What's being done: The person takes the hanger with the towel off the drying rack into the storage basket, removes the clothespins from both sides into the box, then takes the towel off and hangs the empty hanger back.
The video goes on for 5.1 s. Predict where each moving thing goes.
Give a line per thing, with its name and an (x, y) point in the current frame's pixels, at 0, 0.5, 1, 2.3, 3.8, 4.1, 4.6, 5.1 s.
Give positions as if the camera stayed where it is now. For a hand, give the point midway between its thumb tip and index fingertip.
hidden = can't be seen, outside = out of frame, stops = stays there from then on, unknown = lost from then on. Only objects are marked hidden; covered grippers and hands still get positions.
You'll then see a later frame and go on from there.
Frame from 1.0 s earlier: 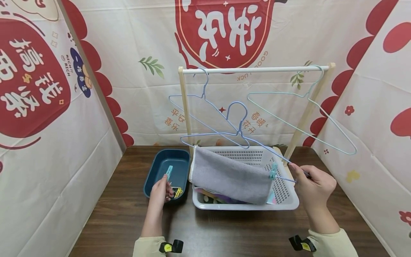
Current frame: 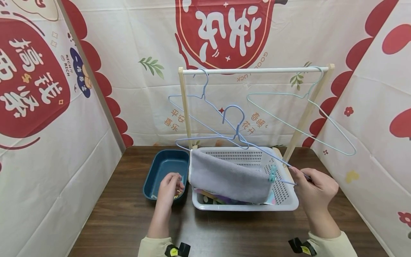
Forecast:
blue wire hanger: (236, 137) (232, 142) (227, 145) (214, 151) (211, 153) (211, 154) (213, 153) (209, 155)
gray towel with rabbit design: (230, 178) (229, 180) (230, 185) (213, 184) (212, 187) (209, 187) stops
teal clothespin: (273, 173) (271, 178) (268, 179) (258, 181) (254, 184) (254, 187) stops
left hand: (187, 176) (203, 173) (226, 172) (258, 182) (262, 185) (262, 187) (260, 189) (255, 187)
right hand: (303, 172) (301, 176) (296, 177) (283, 178) (279, 178) (278, 178) (281, 178) (277, 181)

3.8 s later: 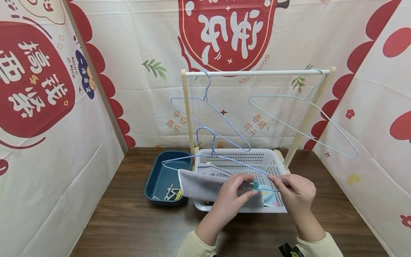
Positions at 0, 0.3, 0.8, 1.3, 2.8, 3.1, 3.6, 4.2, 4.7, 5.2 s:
blue wire hanger: (213, 154) (213, 155) (215, 154) (210, 156) (222, 152) (226, 149) (233, 148) stops
gray towel with rabbit design: (214, 188) (210, 187) (209, 189) (208, 188) (226, 191) (227, 189) (225, 187) stops
teal clothespin: (256, 185) (255, 188) (255, 189) (253, 187) (212, 174) (200, 172) (182, 170) (167, 175) (163, 181) (162, 186)
left hand: (263, 186) (263, 188) (262, 190) (256, 188) (212, 175) (200, 173) (182, 173) (167, 176) (164, 181) (166, 183)
right hand: (281, 179) (280, 180) (282, 179) (278, 182) (283, 183) (286, 182) (291, 182) stops

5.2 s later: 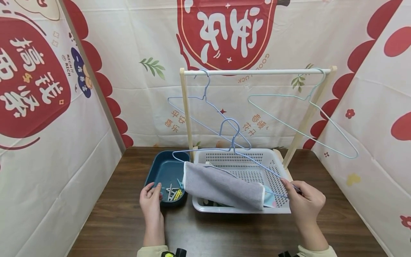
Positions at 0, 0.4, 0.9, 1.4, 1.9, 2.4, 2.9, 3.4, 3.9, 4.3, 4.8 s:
blue wire hanger: (232, 148) (232, 148) (233, 148) (235, 148) (245, 141) (258, 133) (268, 132) (273, 131) (270, 129) (276, 126) (290, 123)
gray towel with rabbit design: (223, 187) (224, 187) (224, 187) (227, 188) (235, 186) (238, 182) (238, 181) (236, 180) (237, 178) (240, 176) (242, 172)
left hand: (164, 183) (174, 178) (187, 173) (195, 174) (204, 177) (204, 178) (202, 177) (198, 177) (203, 179) stops
right hand: (293, 183) (294, 183) (294, 183) (298, 183) (307, 183) (317, 181) (327, 182) (332, 182) (328, 181) (333, 181) (345, 183)

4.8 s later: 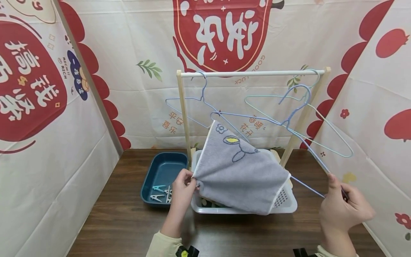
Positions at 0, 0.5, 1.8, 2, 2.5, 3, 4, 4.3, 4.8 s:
blue wire hanger: (286, 124) (295, 121) (309, 118) (310, 118) (308, 118) (306, 116) (290, 106) (277, 102) (264, 96)
gray towel with rabbit design: (240, 173) (243, 171) (244, 171) (244, 169) (242, 168) (225, 188) (229, 191) stops
left hand: (202, 178) (204, 177) (206, 173) (203, 173) (199, 174) (202, 174) (216, 180) (212, 180) (205, 179)
right hand: (340, 181) (347, 182) (357, 182) (356, 183) (355, 182) (350, 181) (329, 166) (323, 158) (309, 147)

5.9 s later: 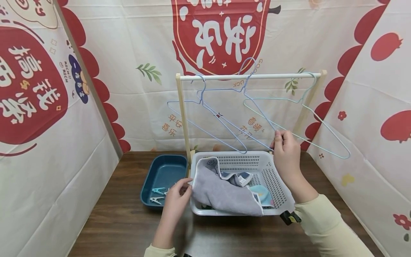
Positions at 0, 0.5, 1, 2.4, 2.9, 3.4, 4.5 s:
blue wire hanger: (243, 90) (234, 99) (233, 102) stops
right hand: (282, 135) (275, 138) (275, 141) (322, 148) (345, 143) (345, 141) (347, 139)

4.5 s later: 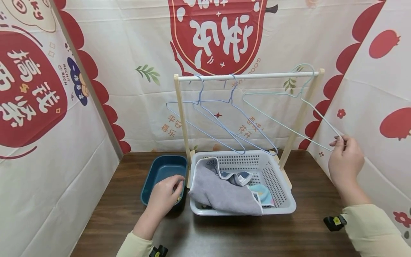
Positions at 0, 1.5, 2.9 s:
mint green wire hanger: (300, 96) (306, 101) (289, 95)
right hand: (346, 137) (349, 150) (323, 140)

